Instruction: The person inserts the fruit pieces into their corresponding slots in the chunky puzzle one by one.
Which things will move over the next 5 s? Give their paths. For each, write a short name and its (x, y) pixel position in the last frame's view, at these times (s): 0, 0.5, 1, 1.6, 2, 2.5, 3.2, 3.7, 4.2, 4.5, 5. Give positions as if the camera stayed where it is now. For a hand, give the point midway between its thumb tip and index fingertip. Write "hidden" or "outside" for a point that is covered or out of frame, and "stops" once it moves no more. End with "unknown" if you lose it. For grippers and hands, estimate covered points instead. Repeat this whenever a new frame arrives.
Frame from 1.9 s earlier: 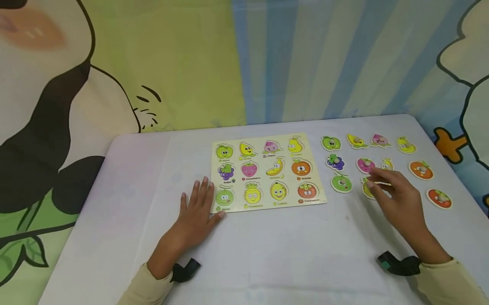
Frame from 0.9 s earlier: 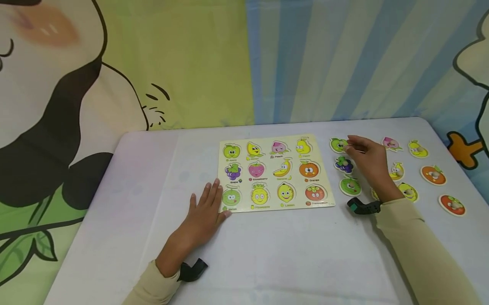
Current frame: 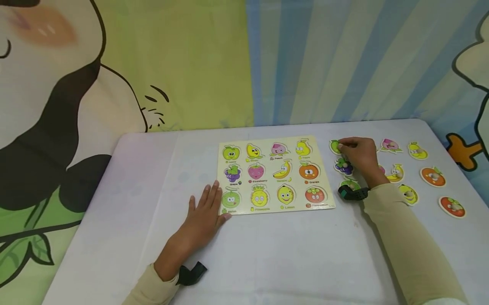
green apple puzzle piece: (338, 147) (333, 145) (313, 144) (281, 148) (255, 149) (235, 149) (230, 151) stops
right hand: (339, 144) (335, 141) (315, 140) (281, 144) (255, 146) (235, 147) (230, 149) stops

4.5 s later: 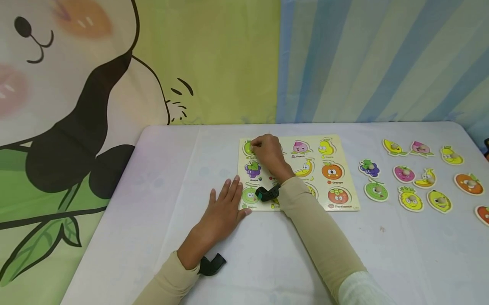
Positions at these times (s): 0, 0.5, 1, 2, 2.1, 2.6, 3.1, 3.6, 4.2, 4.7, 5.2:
right hand: (248, 145) (249, 145) (250, 144) (279, 134) (282, 134) (305, 131) (341, 136) (370, 136) (401, 135) (399, 140) (395, 141)

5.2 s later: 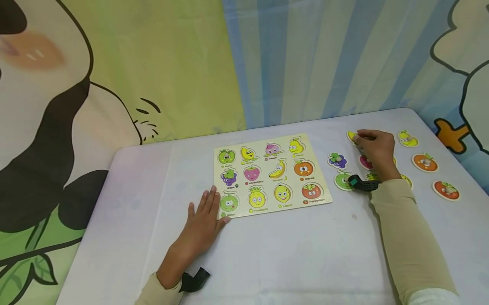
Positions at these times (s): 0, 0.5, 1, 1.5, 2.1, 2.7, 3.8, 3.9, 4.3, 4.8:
yellow mango puzzle piece: (355, 137) (353, 135) (347, 133) (337, 131) (311, 133) (286, 133) (255, 146) (252, 146) (248, 149) (247, 152)
right hand: (357, 133) (354, 131) (348, 130) (337, 128) (312, 131) (286, 132) (254, 144) (252, 145) (247, 148) (244, 151)

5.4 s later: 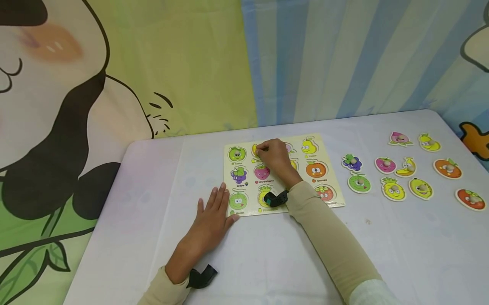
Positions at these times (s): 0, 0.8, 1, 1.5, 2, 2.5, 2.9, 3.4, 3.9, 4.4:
right hand: (254, 150) (254, 150) (255, 150) (258, 149) (263, 142) (274, 138) (277, 139) (298, 132) (320, 132) (347, 121)

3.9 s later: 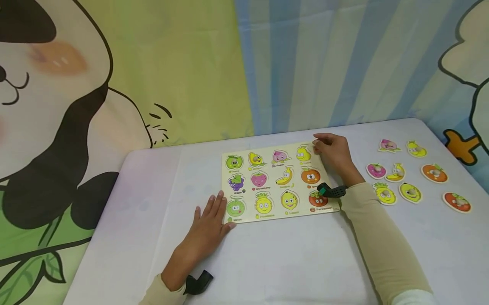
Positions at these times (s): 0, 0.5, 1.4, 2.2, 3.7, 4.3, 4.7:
pink peach puzzle piece: (389, 146) (389, 146) (389, 146) (387, 144) (370, 141) (349, 142) (342, 140)
right hand: (314, 139) (339, 129) (400, 129) (390, 141) (371, 138) (350, 141) (342, 138)

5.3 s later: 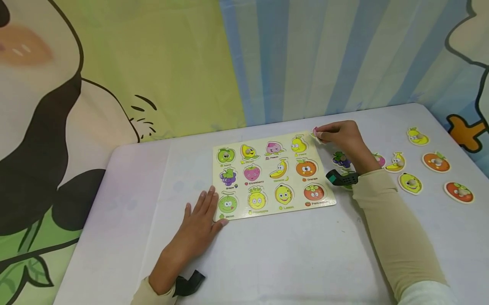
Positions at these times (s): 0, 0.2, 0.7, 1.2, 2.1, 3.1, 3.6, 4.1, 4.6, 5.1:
pink peach puzzle piece: (317, 134) (312, 134) (302, 136) (290, 137) (281, 140) (276, 141) (276, 142) (273, 146) stops
right hand: (316, 132) (311, 132) (301, 134) (287, 136) (279, 139) (276, 141) (275, 141) (273, 143) stops

